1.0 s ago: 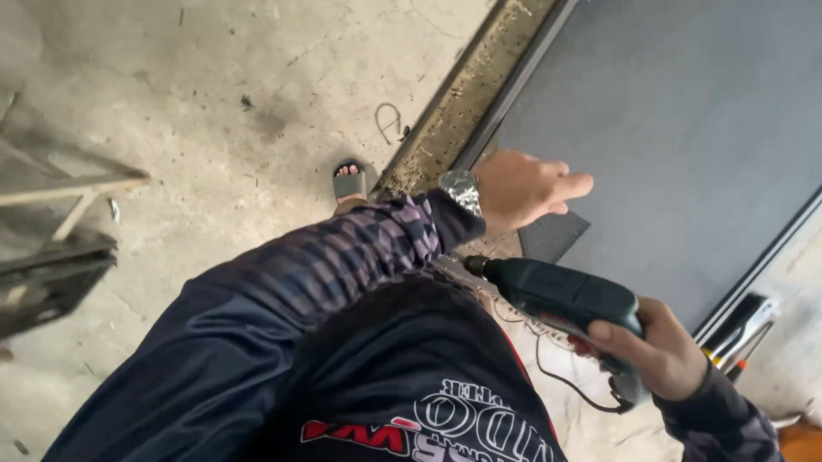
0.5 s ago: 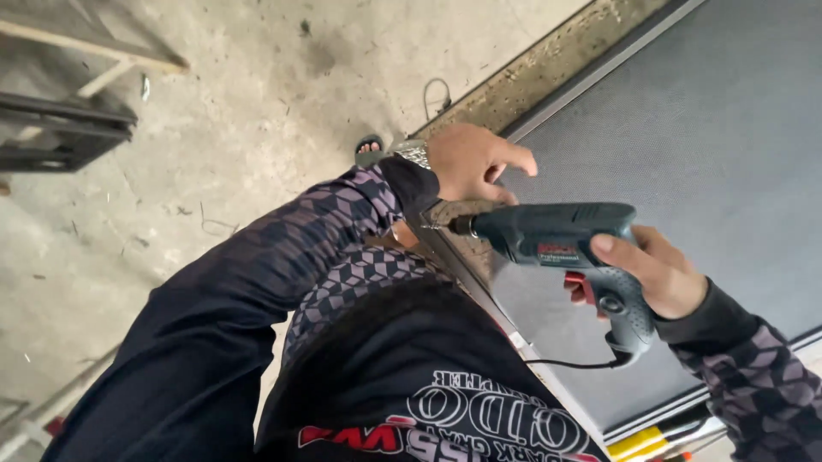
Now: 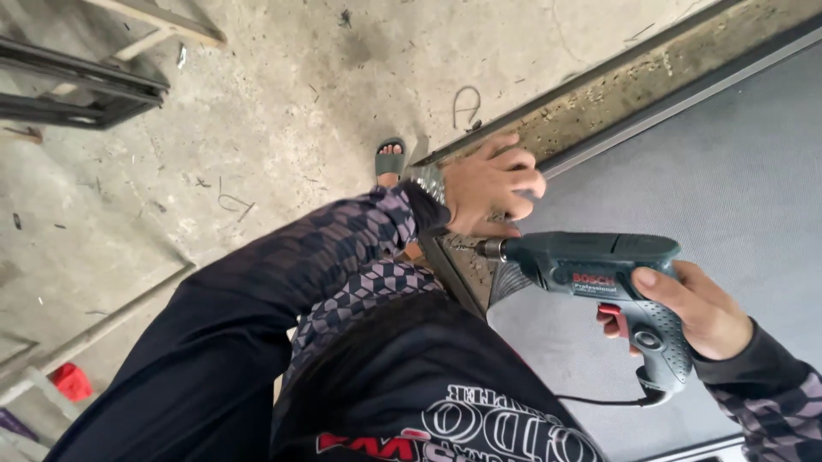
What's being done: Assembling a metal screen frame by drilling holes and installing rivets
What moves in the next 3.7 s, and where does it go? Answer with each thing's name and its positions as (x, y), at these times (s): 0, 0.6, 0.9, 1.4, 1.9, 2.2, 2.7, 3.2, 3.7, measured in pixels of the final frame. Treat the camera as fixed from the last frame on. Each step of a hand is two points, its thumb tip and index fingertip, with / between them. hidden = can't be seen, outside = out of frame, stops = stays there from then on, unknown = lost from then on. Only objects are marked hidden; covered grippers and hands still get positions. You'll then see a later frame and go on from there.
dark teal Bosch corded drill: (604, 269) (596, 268) (596, 265) (596, 261) (592, 242) (594, 245) (597, 242) stops
left hand: (522, 240)/(509, 217) (521, 235)/(509, 225) (522, 236)/(506, 225) (523, 236)/(506, 228) (517, 223)/(528, 225) (517, 218)/(531, 222) (504, 204)/(539, 218) (492, 204)/(544, 223) (492, 200)/(533, 226)
right hand: (638, 269)/(602, 286) (628, 266)/(595, 291) (628, 266)/(595, 288) (627, 262)/(592, 288) (602, 259)/(588, 264) (606, 258)/(585, 259) (613, 252)/(590, 262) (609, 246)/(582, 258) (616, 252)/(589, 258)

